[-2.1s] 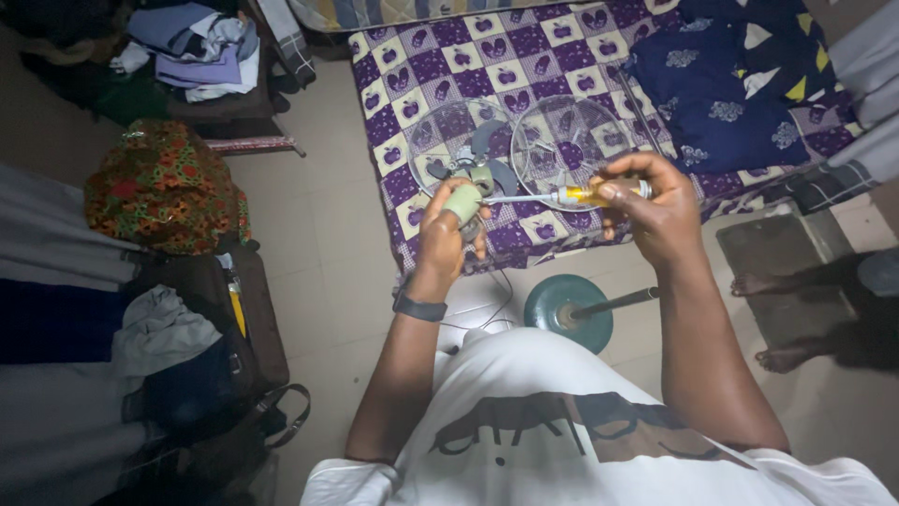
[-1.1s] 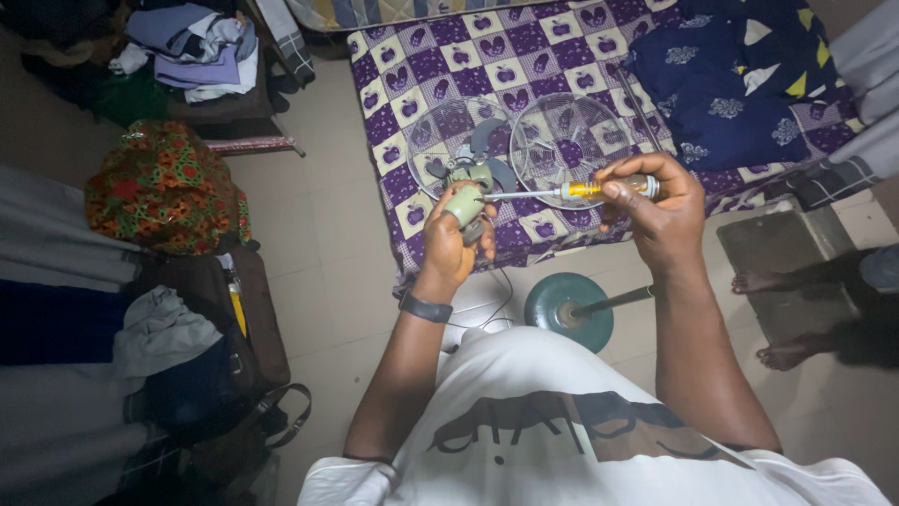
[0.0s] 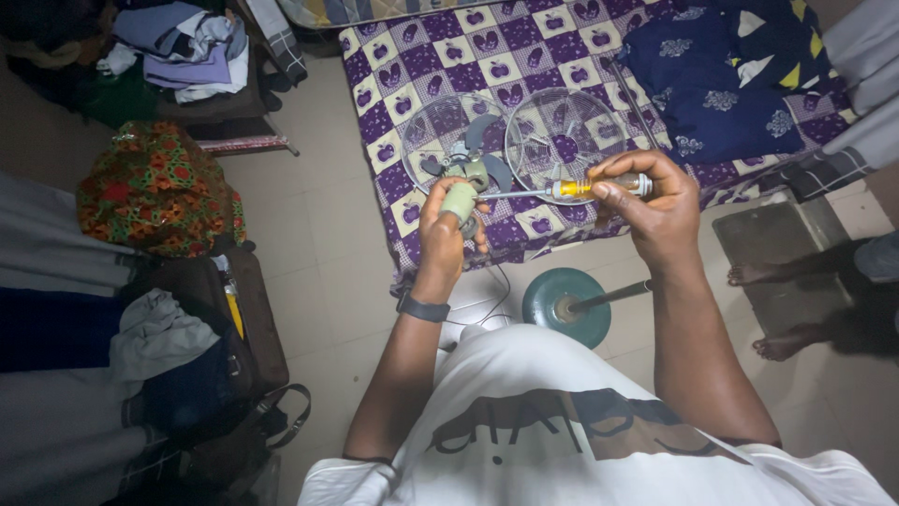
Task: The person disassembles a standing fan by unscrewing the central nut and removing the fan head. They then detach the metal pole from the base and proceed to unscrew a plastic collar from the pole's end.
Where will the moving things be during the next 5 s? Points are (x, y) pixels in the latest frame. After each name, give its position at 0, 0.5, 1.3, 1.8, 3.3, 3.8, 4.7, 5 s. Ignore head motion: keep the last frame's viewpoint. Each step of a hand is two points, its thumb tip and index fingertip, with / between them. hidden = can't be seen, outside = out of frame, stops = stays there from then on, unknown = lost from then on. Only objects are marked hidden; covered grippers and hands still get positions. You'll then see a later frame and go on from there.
pale green plastic collar: (458, 204) (459, 203) (452, 202) (451, 199) (444, 211) (446, 213) (475, 216) (493, 224)
yellow-handled screwdriver: (565, 188) (564, 195) (555, 187) (554, 177) (553, 209) (553, 208) (565, 177) (568, 193)
left hand: (459, 213)/(468, 183) (461, 208)/(468, 182) (456, 197)/(462, 182) (455, 193)/(462, 180) (448, 210)/(453, 182) (452, 209)/(459, 190) (472, 219)/(483, 190) (489, 218)/(500, 197)
right hand: (601, 187)/(612, 173) (591, 210)/(604, 197) (593, 195)/(597, 171) (590, 167)/(589, 152) (587, 207)/(579, 190) (588, 195)/(584, 182) (595, 158)/(610, 121) (586, 185)/(603, 138)

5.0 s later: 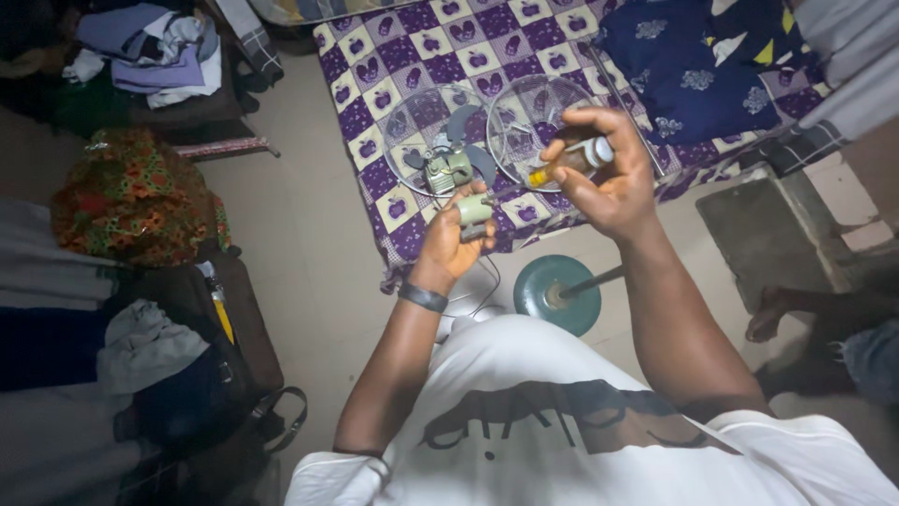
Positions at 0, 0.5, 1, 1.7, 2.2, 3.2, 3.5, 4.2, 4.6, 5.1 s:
pale green plastic collar: (473, 214) (474, 219) (471, 211) (475, 215) (481, 220) (442, 208) (429, 202) (414, 207) (415, 216) (450, 227)
yellow-handled screwdriver: (542, 176) (529, 154) (524, 134) (524, 137) (535, 144) (541, 149) (545, 166) (522, 221) (556, 170) (509, 198)
left hand: (470, 207)/(480, 186) (466, 215)/(480, 192) (462, 201)/(474, 190) (465, 204)/(478, 193) (470, 215)/(486, 202) (442, 212)/(449, 189) (430, 207)/(428, 174) (416, 200)/(412, 166) (420, 207)/(407, 168) (450, 201)/(445, 187)
right hand: (560, 166)/(573, 118) (535, 132)/(536, 95) (553, 118)/(522, 79) (549, 124)/(523, 87) (542, 114)/(546, 90) (585, 152)/(563, 118) (597, 169)/(586, 127) (544, 219)/(539, 201) (560, 180)/(540, 190) (484, 218)/(482, 226)

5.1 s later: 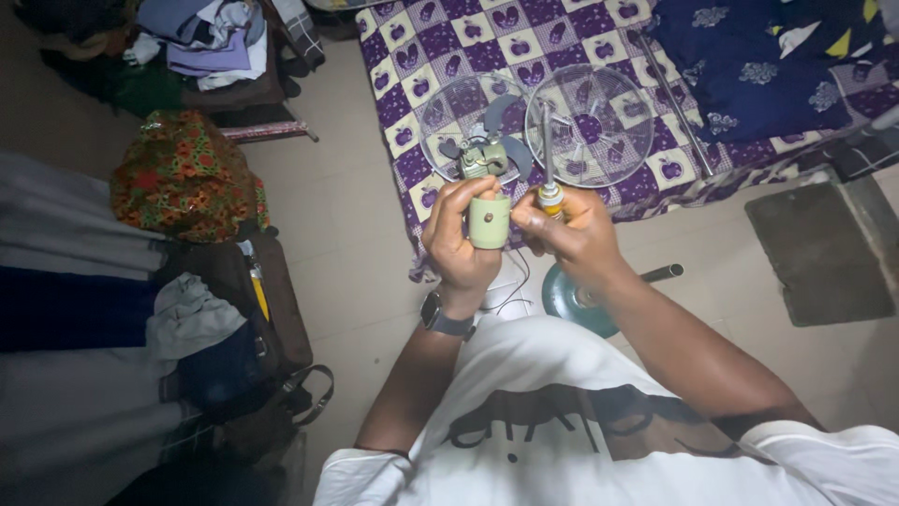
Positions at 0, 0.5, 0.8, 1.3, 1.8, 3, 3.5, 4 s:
pale green plastic collar: (489, 221) (479, 209) (491, 218) (532, 203) (510, 221) (563, 326) (557, 431) outside
yellow-handled screwdriver: (551, 194) (557, 200) (573, 175) (636, 178) (680, 215) (596, 293) (546, 395) outside
left hand: (490, 195)/(486, 180) (480, 197)/(481, 176) (489, 201)/(521, 201) (533, 207)/(542, 187) (507, 225)/(507, 207) (560, 337)/(563, 300) (568, 439)/(531, 424) outside
right hand: (523, 213)/(520, 221) (526, 212)/(524, 203) (544, 195)/(536, 192) (608, 188)/(609, 193) (654, 218)/(653, 224) (583, 322)/(579, 318) (565, 421)/(559, 415) outside

